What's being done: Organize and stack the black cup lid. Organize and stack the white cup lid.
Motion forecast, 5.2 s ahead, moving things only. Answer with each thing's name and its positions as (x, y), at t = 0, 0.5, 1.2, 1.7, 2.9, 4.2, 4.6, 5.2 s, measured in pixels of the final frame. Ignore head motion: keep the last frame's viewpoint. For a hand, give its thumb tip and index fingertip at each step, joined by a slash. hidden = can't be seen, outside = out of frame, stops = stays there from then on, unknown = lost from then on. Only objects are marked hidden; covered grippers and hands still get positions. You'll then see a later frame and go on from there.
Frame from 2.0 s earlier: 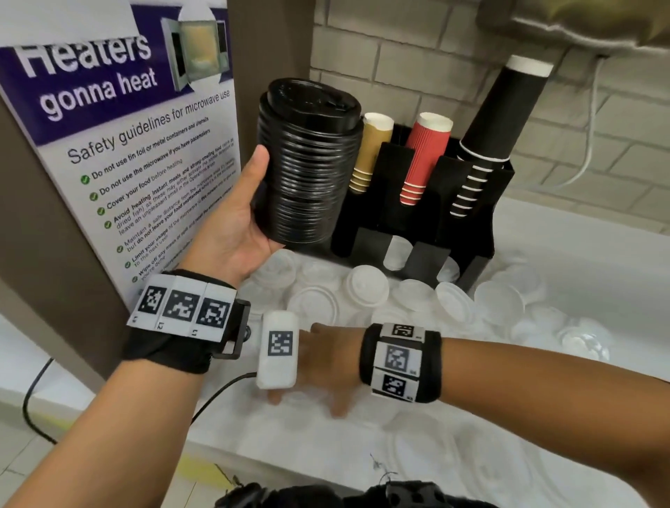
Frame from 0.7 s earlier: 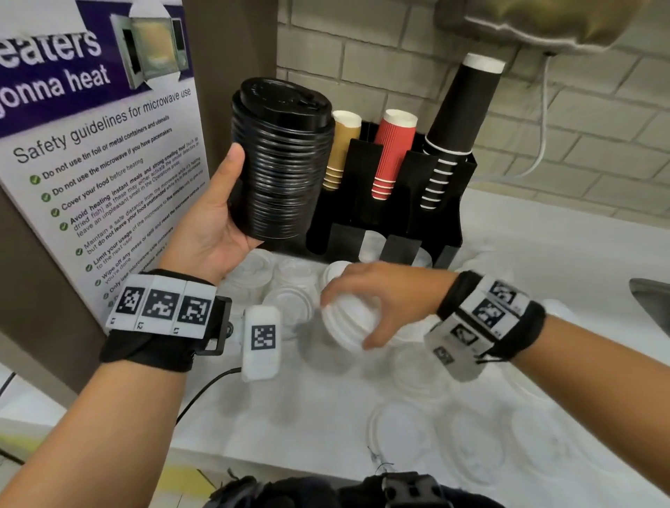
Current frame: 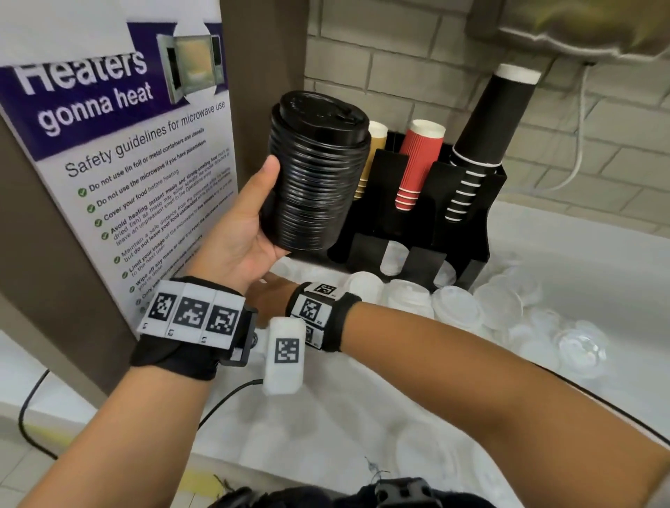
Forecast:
stack of black cup lids: (315, 172) (313, 166) (325, 186) (354, 216) (263, 329) hidden (229, 309) (229, 309)
stack of white cup lids: (394, 258) (394, 258) (394, 258) (394, 258) (394, 258) (394, 258) (394, 258) (394, 238)
left hand: (280, 161)/(308, 163) (285, 151)/(312, 157) (293, 172)/(327, 177) (329, 190)/(329, 189) (286, 260)/(253, 280) (352, 216)/(367, 221) (360, 224)/(375, 227) (361, 219)/(375, 220)
right hand: (240, 320)/(227, 307) (261, 305)/(260, 281) (355, 302)/(325, 241) (352, 246)/(330, 224) (246, 354)/(264, 306) (394, 198)/(394, 201) (385, 237)/(388, 232) (395, 232)/(400, 216)

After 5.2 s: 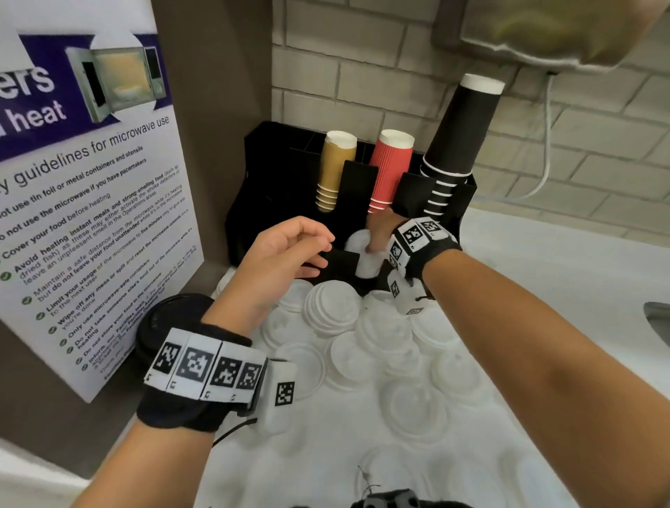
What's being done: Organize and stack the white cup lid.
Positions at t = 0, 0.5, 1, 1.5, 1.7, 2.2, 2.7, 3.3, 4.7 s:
stack of white cup lids: (363, 252) (346, 270) (341, 313) (310, 309) (316, 314) (318, 311) (308, 329) (302, 327) (184, 266)
white cup lid: (389, 473) (389, 473) (389, 473) (389, 473) (389, 473) (384, 495) (349, 297) (322, 303) hidden
left hand: (321, 238)/(334, 239) (344, 257)/(344, 229) (360, 299)/(358, 267) (320, 280)/(320, 243) (328, 280)/(326, 243) (331, 269)/(328, 232) (327, 270)/(336, 255) (331, 275)/(333, 260) (222, 218)/(223, 195)
right hand: (367, 244)/(373, 228) (364, 267)/(359, 221) (325, 335)/(341, 252) (360, 393)/(339, 363) (385, 484)/(340, 434) outside/(342, 470) (351, 305)/(345, 258) (311, 317)/(317, 260) (267, 309)/(253, 255)

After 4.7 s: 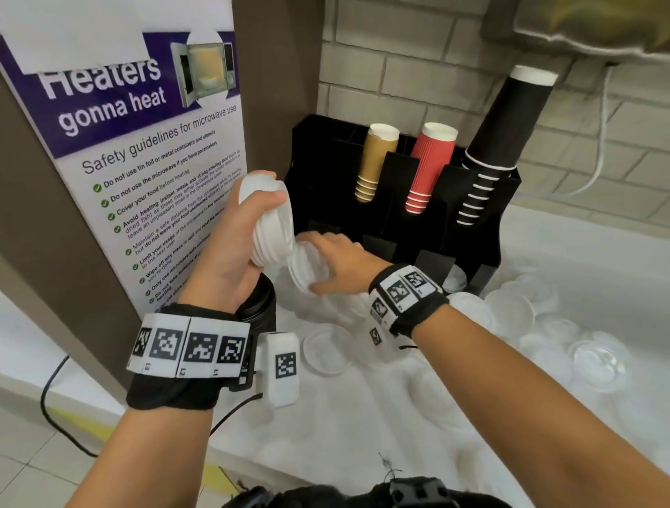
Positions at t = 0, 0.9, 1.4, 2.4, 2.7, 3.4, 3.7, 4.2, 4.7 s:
stack of white cup lids: (267, 220) (348, 263) (313, 240) (295, 236) (296, 234) (305, 239) (327, 251) (368, 281) (361, 280)
white cup lid: (307, 266) (363, 264) hidden hidden hidden hidden hidden hidden hidden
short pile of small white lids: (375, 293) (375, 293) (375, 293) (364, 283) (334, 270) hidden hidden hidden hidden
white cup lid: hidden hidden hidden hidden hidden (354, 284) (374, 245) (387, 281) hidden
left hand: (281, 194)/(281, 175) (365, 222)/(367, 218) (332, 221)/(325, 198) (311, 214)/(306, 191) (309, 211)/(305, 187) (319, 223)/(317, 199) (343, 231)/(341, 207) (382, 253)/(386, 232) (380, 257)/(374, 235)
right hand: (307, 288)/(297, 237) (360, 280)/(362, 228) (428, 231)/(421, 216) (372, 303)/(364, 261) (328, 294)/(323, 244) (355, 302)/(341, 267) (369, 245)/(370, 212) (383, 296)/(388, 243) (378, 286)/(379, 242)

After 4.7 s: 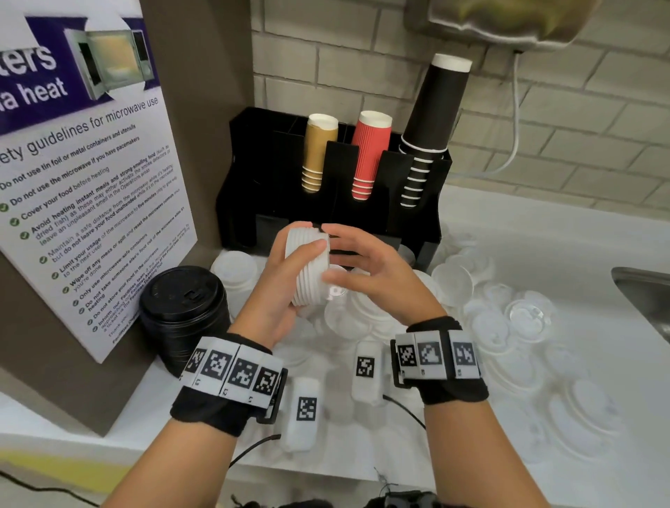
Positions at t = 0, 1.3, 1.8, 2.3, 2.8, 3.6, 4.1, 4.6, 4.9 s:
stack of white cup lids: (308, 266) (260, 234) (252, 229) (250, 228) (260, 233) (332, 272) (320, 272) (278, 245) (278, 240)
small white cup lid: hidden (328, 282) (323, 287) (286, 291) stops
white cup lid: hidden hidden hidden hidden (334, 255) (349, 273) hidden hidden hidden
left hand: (322, 241)/(317, 222) (269, 209)/(262, 189) (258, 201)/(250, 183) (258, 199)/(250, 182) (269, 207)/(262, 190) (342, 247)/(343, 229) (338, 253)/(329, 230) (291, 222)/(279, 202) (291, 217)/(279, 197)
right hand: (324, 270)/(322, 227) (293, 252)/(298, 241) (329, 281)/(326, 267) (337, 305)/(309, 276) (328, 264)/(321, 231) (348, 291)/(351, 236) (334, 289)/(335, 235) (334, 309)/(336, 305) (332, 355)/(329, 313)

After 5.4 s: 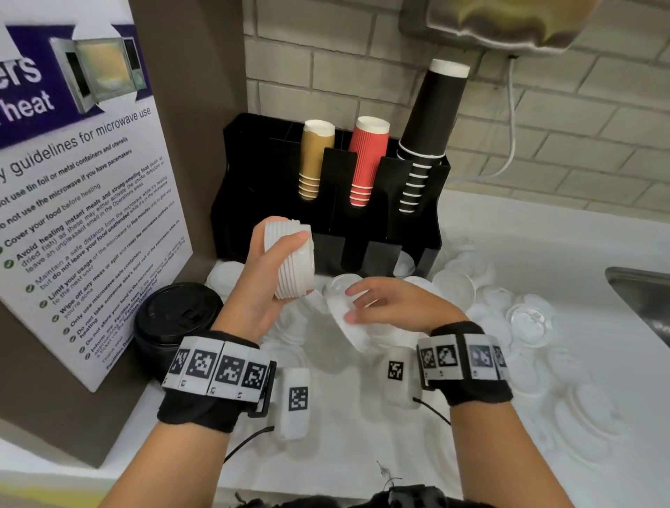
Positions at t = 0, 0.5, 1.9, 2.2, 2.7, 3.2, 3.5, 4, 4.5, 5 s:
stack of white cup lids: (290, 259) (328, 287) (285, 269) (315, 279) (338, 285) (336, 282) (294, 261) (286, 261) (280, 260) (309, 264)
white cup lid: (348, 312) (355, 284) hidden hidden hidden hidden hidden hidden hidden hidden
white cup lid: hidden hidden (373, 289) (368, 274) (360, 287) hidden hidden hidden hidden hidden
left hand: (302, 236)/(293, 219) (342, 265)/(343, 250) (296, 249)/(286, 230) (325, 260)/(320, 240) (349, 265)/(346, 245) (351, 264)/(339, 241) (306, 242)/(293, 220) (295, 243)/(283, 221) (288, 242)/(276, 220) (319, 246)/(308, 225)
right hand: (342, 318)/(341, 294) (357, 292)/(360, 245) (367, 303)/(365, 268) (367, 271)/(366, 239) (358, 300)/(358, 255) (353, 296)/(355, 248) (411, 249)/(398, 237) (390, 296)/(362, 297) (414, 400)/(378, 351) (393, 385)/(375, 334)

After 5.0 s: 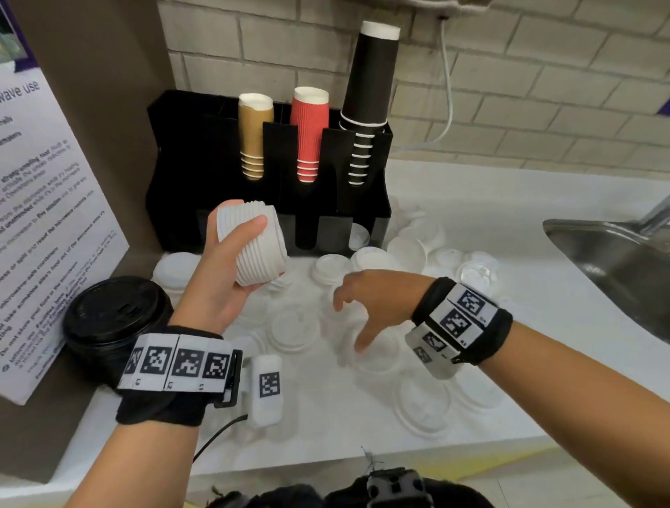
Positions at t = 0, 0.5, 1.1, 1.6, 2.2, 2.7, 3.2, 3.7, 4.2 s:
stack of white cup lids: (252, 243) (285, 254) (327, 268) (327, 265) (299, 250) (322, 281) (332, 283) (344, 273) (341, 255)
white cup lid: (375, 349) (358, 318) (352, 267) hidden hidden hidden hidden hidden hidden
white cup lid: (423, 401) (423, 401) (423, 401) (423, 401) (416, 405) (381, 284) (360, 284) hidden hidden
left hand: (259, 223)/(248, 203) (296, 234)/(286, 215) (336, 248)/(327, 225) (343, 249)/(325, 224) (313, 233)/(298, 216) (336, 267)/(327, 243) (344, 271)/(334, 242) (359, 266)/(342, 237) (356, 247)/(337, 223)
right hand: (352, 351)/(332, 305) (362, 339)/(343, 293) (352, 290)/(345, 232) (354, 291)/(347, 231) (439, 435)/(385, 386) (386, 289)/(377, 253) (358, 298)/(359, 254) (406, 271)/(404, 234) (502, 347)/(480, 345)

